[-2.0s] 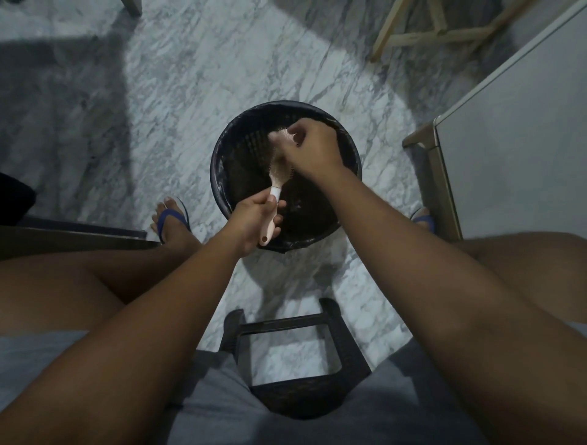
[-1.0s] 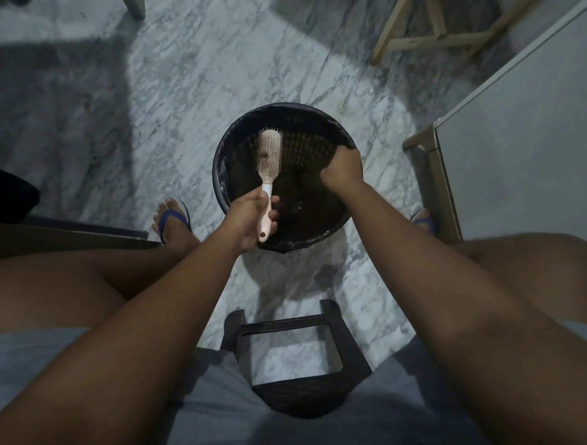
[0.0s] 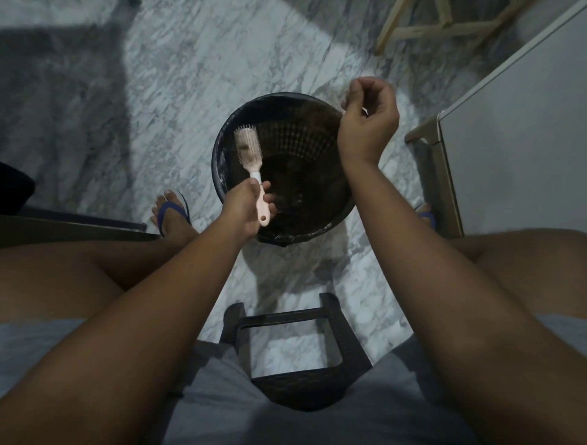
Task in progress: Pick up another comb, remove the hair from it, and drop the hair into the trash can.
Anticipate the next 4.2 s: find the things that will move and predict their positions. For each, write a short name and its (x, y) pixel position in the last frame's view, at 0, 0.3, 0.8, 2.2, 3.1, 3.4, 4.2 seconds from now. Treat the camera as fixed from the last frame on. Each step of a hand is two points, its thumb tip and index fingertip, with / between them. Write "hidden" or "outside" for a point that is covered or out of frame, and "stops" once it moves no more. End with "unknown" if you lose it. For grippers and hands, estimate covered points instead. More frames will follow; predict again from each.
pink hairbrush: (254, 172) (264, 161) (269, 153) (264, 150) (264, 162) (258, 174) (263, 163)
left hand: (260, 187)/(270, 185) (264, 178)/(274, 176) (268, 167)/(279, 166) (262, 164)/(271, 158) (261, 175)/(271, 174) (259, 190)/(270, 190) (261, 176)/(269, 175)
right hand: (356, 89)/(355, 92) (322, 189)/(327, 182) (287, 166)/(285, 168) (301, 138)/(296, 152) (322, 104)/(312, 127) (320, 51)/(307, 85) (286, 156)/(297, 109)

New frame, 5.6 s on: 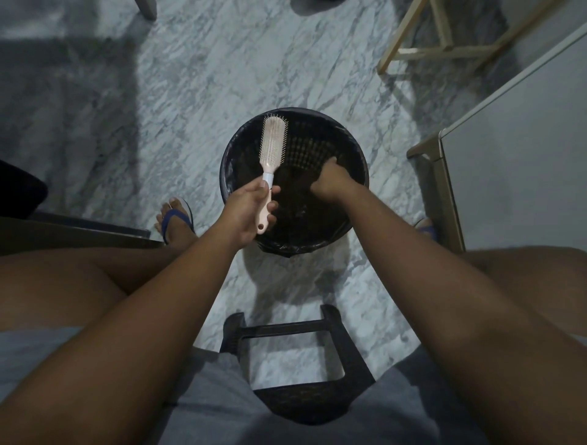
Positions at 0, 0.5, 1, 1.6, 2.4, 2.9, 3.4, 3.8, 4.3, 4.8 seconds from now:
pink hairbrush: (269, 172) (280, 178) (279, 179) (270, 175) (273, 180) (272, 180) (288, 188) (277, 177) (278, 183) (275, 177)
left hand: (266, 185)/(276, 183) (278, 191)/(286, 178) (277, 194)/(288, 188) (270, 188)/(281, 184) (274, 197)/(282, 185) (271, 195)/(280, 185) (283, 205)/(293, 192) (274, 194)/(285, 183) (275, 199)/(286, 188) (273, 194)/(285, 185)
right hand: (316, 184)/(336, 165) (276, 137)/(290, 119) (300, 95)/(301, 98) (309, 204)/(312, 186) (293, 136)/(296, 148) (298, 163)/(304, 150) (294, 120)/(298, 128) (320, 136)/(316, 140) (289, 157)/(295, 160) (314, 151)/(319, 143)

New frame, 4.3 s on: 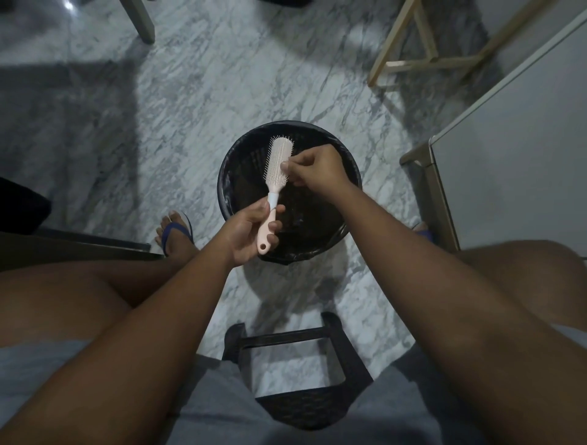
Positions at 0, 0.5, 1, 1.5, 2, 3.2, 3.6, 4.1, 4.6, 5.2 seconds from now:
pink hairbrush: (273, 193) (270, 187) (276, 190) (271, 192) (277, 191) (272, 192) (265, 187) (267, 180) (262, 181) (268, 196)
left hand: (271, 208)/(282, 198) (269, 203)/(280, 194) (271, 210)/(288, 198) (270, 204)/(279, 197) (275, 206)/(281, 194) (267, 206)/(278, 201) (262, 198)/(273, 195) (264, 193)/(274, 189) (260, 193)/(270, 191) (266, 205)/(277, 204)
right hand: (283, 168)/(289, 170) (307, 161)/(311, 153) (294, 159)/(303, 146) (267, 176)/(287, 137) (302, 128)/(308, 135) (298, 185)/(298, 187) (293, 150)/(286, 167) (290, 147)/(287, 165) (302, 190)/(297, 185) (277, 172)/(286, 182)

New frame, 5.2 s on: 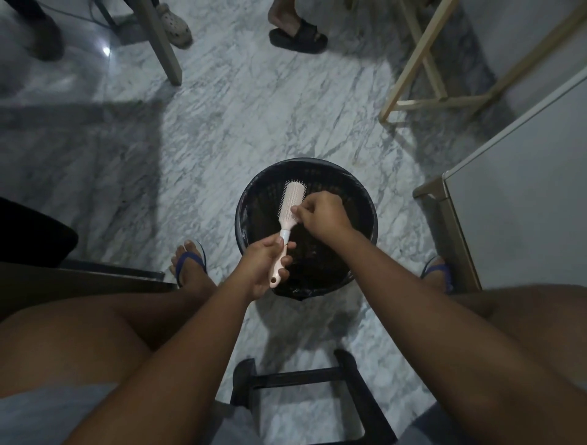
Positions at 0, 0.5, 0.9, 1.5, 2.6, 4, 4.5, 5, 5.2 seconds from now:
pink hairbrush: (285, 231) (284, 232) (292, 232) (285, 229) (286, 225) (291, 226) (284, 217) (285, 229) (285, 232)
left hand: (283, 240)/(293, 239) (282, 241)/(290, 242) (290, 245)/(297, 234) (283, 242)/(292, 235) (283, 241)/(293, 231) (287, 241)/(297, 231) (281, 233)/(293, 226) (282, 241)/(294, 235) (281, 243)/(290, 239)
right hand: (294, 208)/(303, 217) (322, 205)/(320, 190) (293, 188)/(304, 188) (297, 205)/(305, 191) (315, 176)/(310, 177) (302, 215)/(302, 198) (305, 187)/(311, 166) (337, 188)/(330, 184) (317, 215)/(324, 195)

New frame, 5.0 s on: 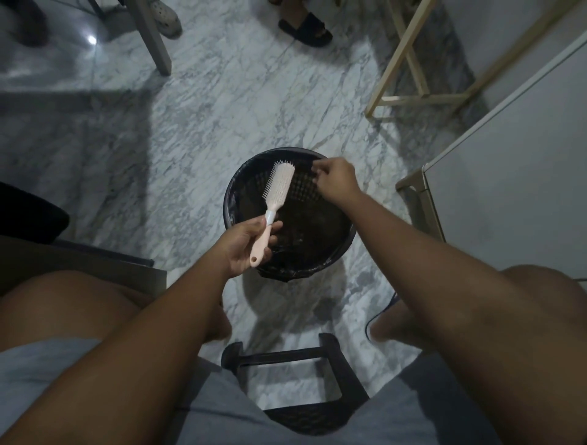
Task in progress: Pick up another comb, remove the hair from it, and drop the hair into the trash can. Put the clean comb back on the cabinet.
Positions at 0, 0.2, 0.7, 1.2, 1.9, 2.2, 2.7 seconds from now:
pink hairbrush: (271, 212) (270, 216) (282, 226) (323, 163) hidden hidden hidden
left hand: (267, 223)/(278, 217) (267, 225)/(276, 222) (282, 233)/(287, 233) (321, 171)/(325, 171) unknown
right hand: (320, 175)/(314, 172) (301, 200)/(308, 182) (299, 222)/(306, 195) (352, 167)/(368, 130) unknown

